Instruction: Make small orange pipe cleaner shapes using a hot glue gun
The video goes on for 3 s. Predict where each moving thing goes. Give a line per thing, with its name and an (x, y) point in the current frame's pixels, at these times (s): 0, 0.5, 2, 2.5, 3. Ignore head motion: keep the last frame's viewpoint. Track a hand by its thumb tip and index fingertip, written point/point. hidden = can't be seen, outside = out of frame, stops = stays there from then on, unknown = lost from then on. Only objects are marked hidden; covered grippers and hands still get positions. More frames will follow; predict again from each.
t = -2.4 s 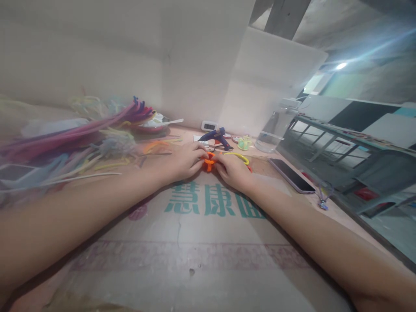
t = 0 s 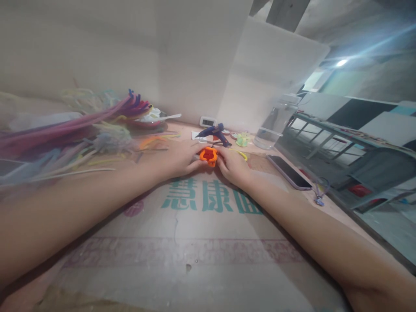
left hand: (206, 162)/(210, 149) (201, 161)/(211, 148) (202, 159)/(205, 162) stops

